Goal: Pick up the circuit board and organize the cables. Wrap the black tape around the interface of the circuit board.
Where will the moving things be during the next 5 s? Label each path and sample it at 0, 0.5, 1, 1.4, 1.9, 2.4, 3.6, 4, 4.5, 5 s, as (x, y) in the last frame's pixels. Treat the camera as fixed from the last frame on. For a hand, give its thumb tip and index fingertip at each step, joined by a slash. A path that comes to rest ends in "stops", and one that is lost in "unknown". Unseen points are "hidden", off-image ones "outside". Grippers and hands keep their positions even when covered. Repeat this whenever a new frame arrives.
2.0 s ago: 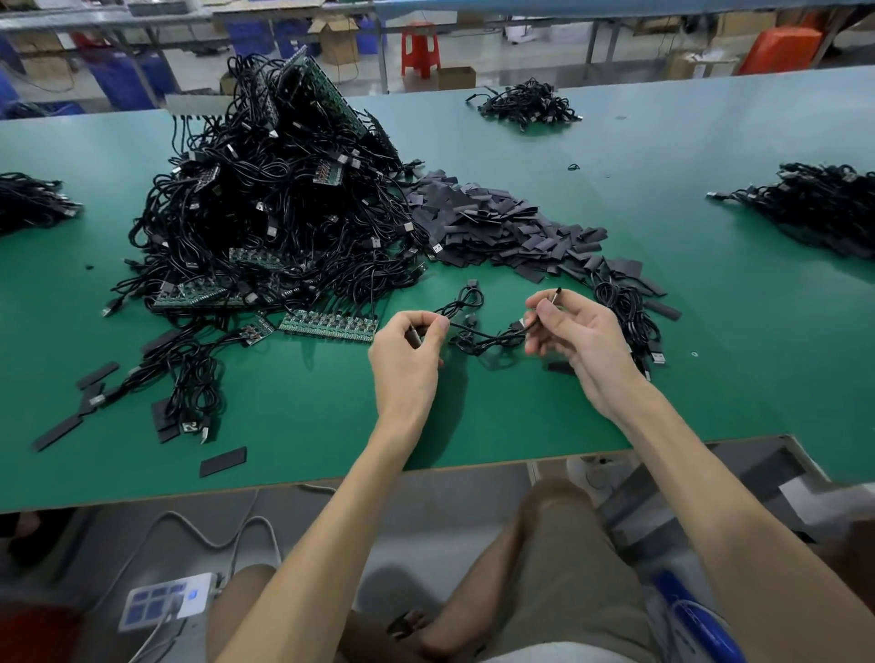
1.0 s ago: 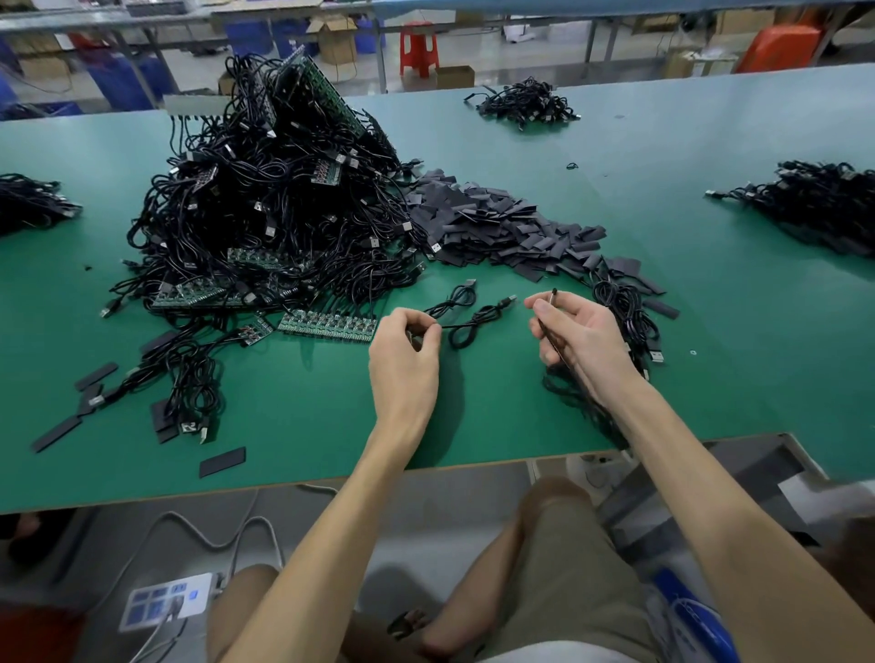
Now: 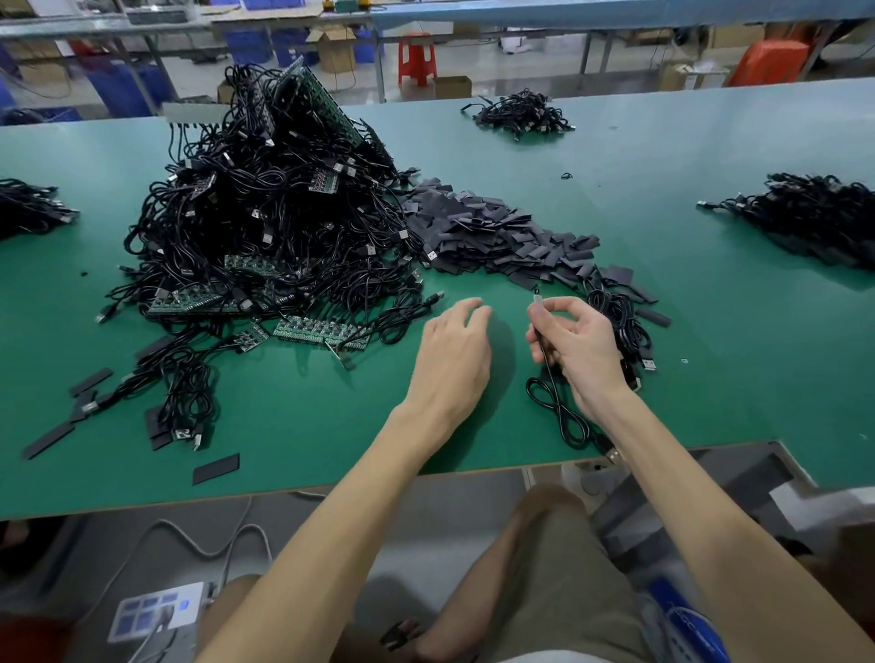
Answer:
black USB cable with small circuit board: (558, 403) (559, 406) (557, 407) (564, 410) (566, 409) (567, 412) (567, 419) (572, 426) (556, 414) (558, 415)
flat black tape sleeve: hidden hidden (490, 330) (485, 328) (509, 349) (482, 323) (491, 328) (488, 333) (491, 330) (493, 338)
left hand: (474, 336)/(482, 310) (525, 302)/(520, 281) (485, 326)/(480, 325) (472, 319)/(490, 297) (496, 344)/(528, 312) (471, 320)/(478, 320) (487, 332)/(489, 335) (471, 344)/(487, 327) (473, 340)/(486, 327) (465, 346)/(492, 333)
right hand: (530, 305)/(536, 312) (548, 306)/(530, 320) (536, 305)/(529, 311) (534, 310)/(525, 301) (529, 313)/(525, 308) (521, 322)/(522, 316) (516, 325)/(515, 323) (506, 337)/(508, 338) (505, 342)/(503, 327) (504, 346)/(508, 332)

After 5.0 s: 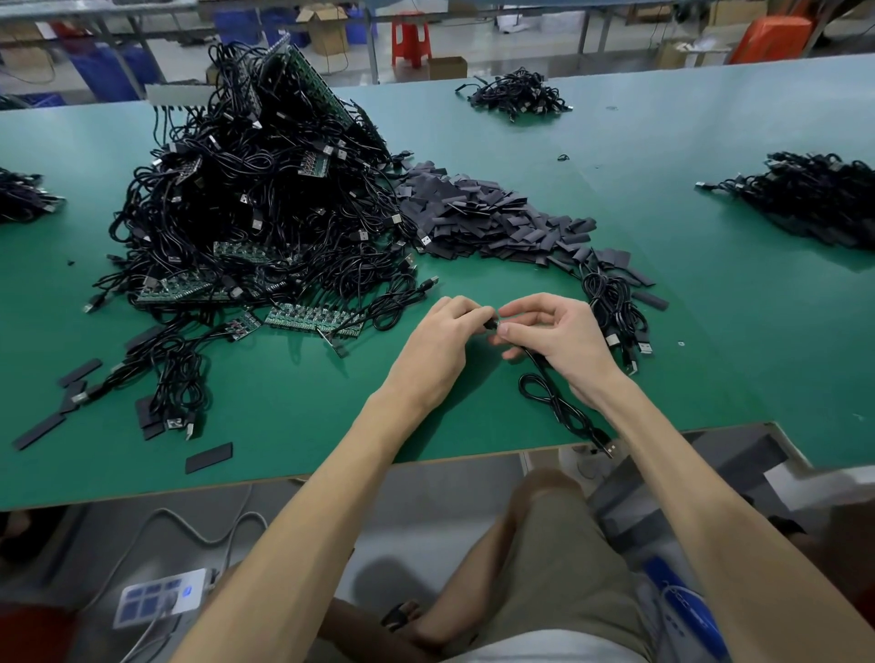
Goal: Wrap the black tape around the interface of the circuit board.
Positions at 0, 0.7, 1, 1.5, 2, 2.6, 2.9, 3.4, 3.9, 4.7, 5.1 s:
black USB cable with small circuit board: (554, 399) (555, 402) (555, 401) (545, 393) (550, 402) (549, 396) (551, 394) (528, 377) (520, 355) (477, 300) (568, 268)
flat black tape sleeve: (488, 323) (488, 321) (491, 325) (485, 315) (488, 322) (486, 311) (487, 314) (458, 291) (518, 249) (494, 241) (562, 195)
left hand: (460, 331)/(488, 317) (457, 332)/(487, 317) (465, 333)/(493, 315) (460, 325)/(485, 308) (471, 329)/(492, 318) (463, 310)/(469, 305) (465, 312)/(466, 314) (437, 290)/(441, 293) (484, 307)/(484, 315) (479, 290)/(488, 303) (581, 235)/(574, 255)
right hand: (499, 331)/(503, 317) (502, 330)/(501, 314) (500, 335)/(501, 318) (503, 319)/(499, 314) (500, 321)/(509, 315) (500, 321)/(509, 317) (500, 324)/(508, 315) (490, 325)/(489, 324) (520, 297)/(521, 303) (506, 314)/(500, 310) (494, 325)/(494, 327)

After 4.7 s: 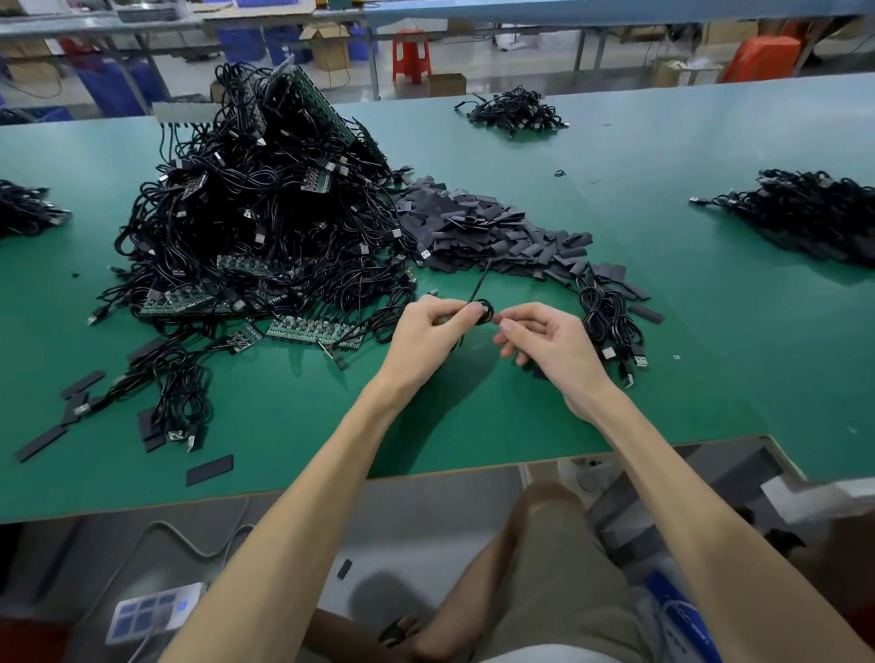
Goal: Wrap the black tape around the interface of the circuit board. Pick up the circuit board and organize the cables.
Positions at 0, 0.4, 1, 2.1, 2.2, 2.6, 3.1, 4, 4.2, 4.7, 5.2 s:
black USB cable with small circuit board: (476, 313) (565, 282) (593, 307) (593, 307) (593, 307) (593, 307) (593, 307) (593, 307) hidden hidden hidden
black USB cable with small circuit board: (379, 317) (379, 317) (379, 317) (479, 310) (486, 309) (483, 296) stops
black USB cable with small circuit board: (388, 325) (388, 325) (388, 325) (463, 298) stops
flat black tape sleeve: (492, 256) (558, 212) hidden hidden hidden hidden hidden hidden hidden hidden hidden
left hand: (477, 304)/(486, 317) (576, 250)/(570, 270) (462, 307)/(480, 293) (465, 316)/(469, 318) (468, 317)/(472, 313) (475, 339)/(478, 320) (475, 332)/(473, 335) (482, 347)/(486, 335) (480, 352)/(482, 338) (478, 353)/(478, 341) (479, 353)/(475, 345)
right hand: (504, 327)/(498, 323) (492, 338)/(492, 340) (497, 336)/(490, 334) (494, 319)/(485, 335) (497, 315)/(488, 327) (487, 342)/(486, 326) (495, 341)/(491, 331) (487, 352)/(495, 345) (487, 355)/(496, 347) stops

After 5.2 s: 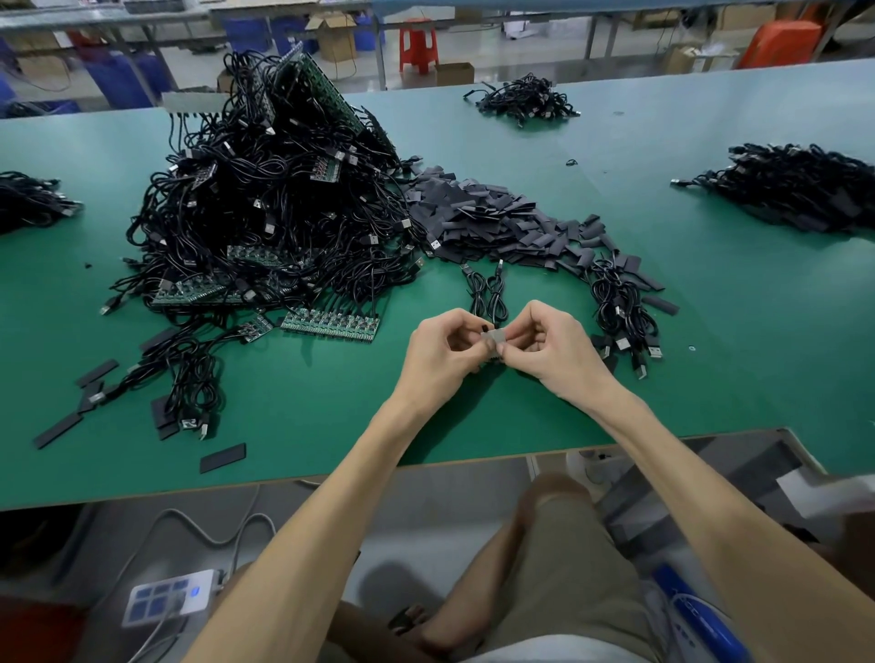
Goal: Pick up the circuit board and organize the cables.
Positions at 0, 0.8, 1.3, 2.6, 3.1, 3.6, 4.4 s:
black USB cable with small circuit board: (495, 293) (496, 293) (497, 293) (511, 288) (502, 304) (502, 351) (400, 346)
black USB cable with small circuit board: (476, 291) (477, 292) (476, 292) (458, 298) (446, 299) stops
left hand: (490, 344)/(487, 336) (491, 343)/(488, 336) (490, 343)/(488, 336) (422, 307)/(426, 313) (489, 344)/(494, 320) (526, 353)/(512, 328) (486, 327)/(483, 326)
right hand: (497, 351)/(511, 343) (499, 351)/(513, 343) (497, 348)/(512, 342) (546, 301)/(556, 298) (541, 293)/(548, 292) (526, 299)/(520, 311) (551, 276)/(516, 316)

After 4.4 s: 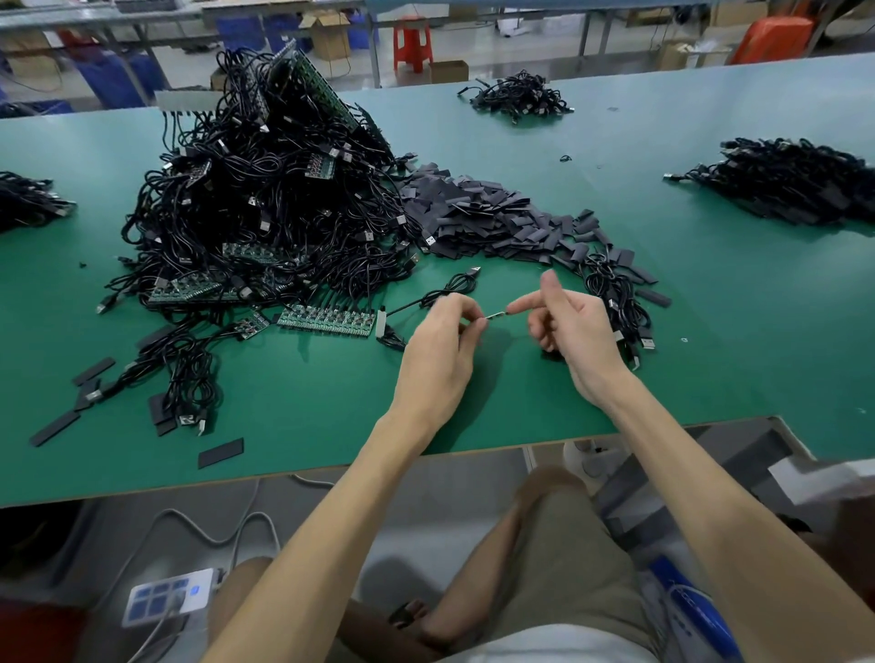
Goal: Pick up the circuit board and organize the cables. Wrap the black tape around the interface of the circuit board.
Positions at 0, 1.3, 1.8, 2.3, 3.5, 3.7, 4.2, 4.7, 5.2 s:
flat black tape sleeve: (551, 355) (523, 329) (508, 329) (502, 338) (501, 334) (501, 333) (513, 323) (508, 329) (506, 332)
left hand: (481, 321)/(479, 320) (469, 329)/(479, 290) (474, 322)/(477, 325) (475, 324)/(479, 327) (475, 327)/(476, 343) (478, 328)/(478, 342) (469, 321)/(480, 336) stops
right hand: (545, 269)/(511, 310) (504, 332)/(505, 314) (510, 325)/(507, 322) (499, 332)/(513, 328) (483, 349)/(492, 328) (486, 343)/(492, 330) (499, 333)/(504, 322) (496, 343)/(498, 331) (492, 344)/(496, 333)

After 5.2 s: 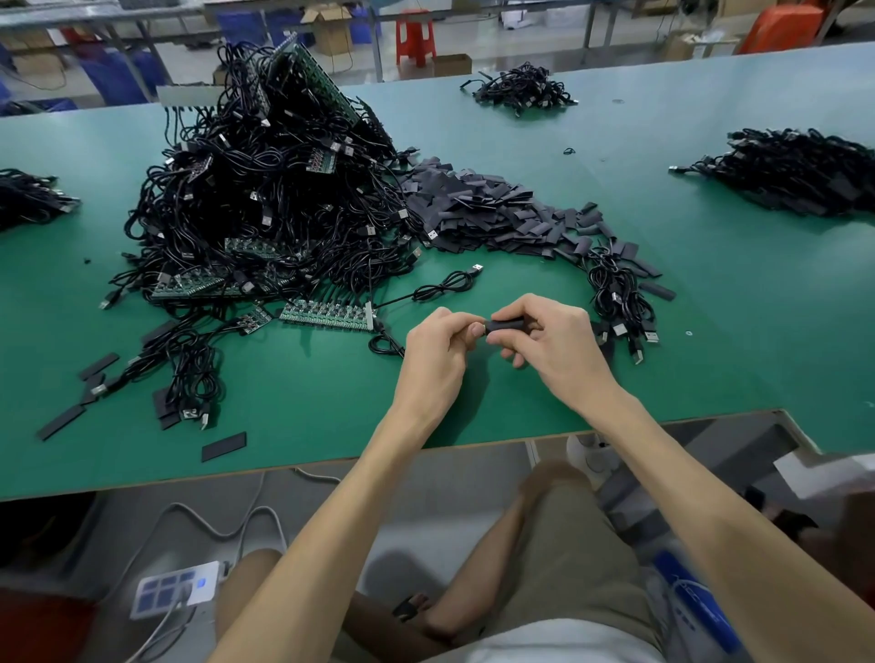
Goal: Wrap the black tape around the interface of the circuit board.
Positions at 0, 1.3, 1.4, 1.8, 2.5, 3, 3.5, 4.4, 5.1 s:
black USB cable with small circuit board: (386, 346) (406, 332) (405, 332) (405, 333) (404, 331) (404, 333) (397, 332) stops
left hand: (472, 322)/(487, 332) (491, 323)/(490, 327) (489, 323)/(488, 325) (492, 325)/(492, 322) (487, 322)/(489, 320) (490, 325)/(493, 321) (481, 322)/(485, 317) (472, 335)/(482, 322) (469, 337)/(482, 326)
right hand: (494, 337)/(498, 327) (503, 319)/(506, 321) (504, 319)/(505, 316) (506, 321)/(505, 315) (501, 322)/(498, 322) (498, 327)/(496, 328) stops

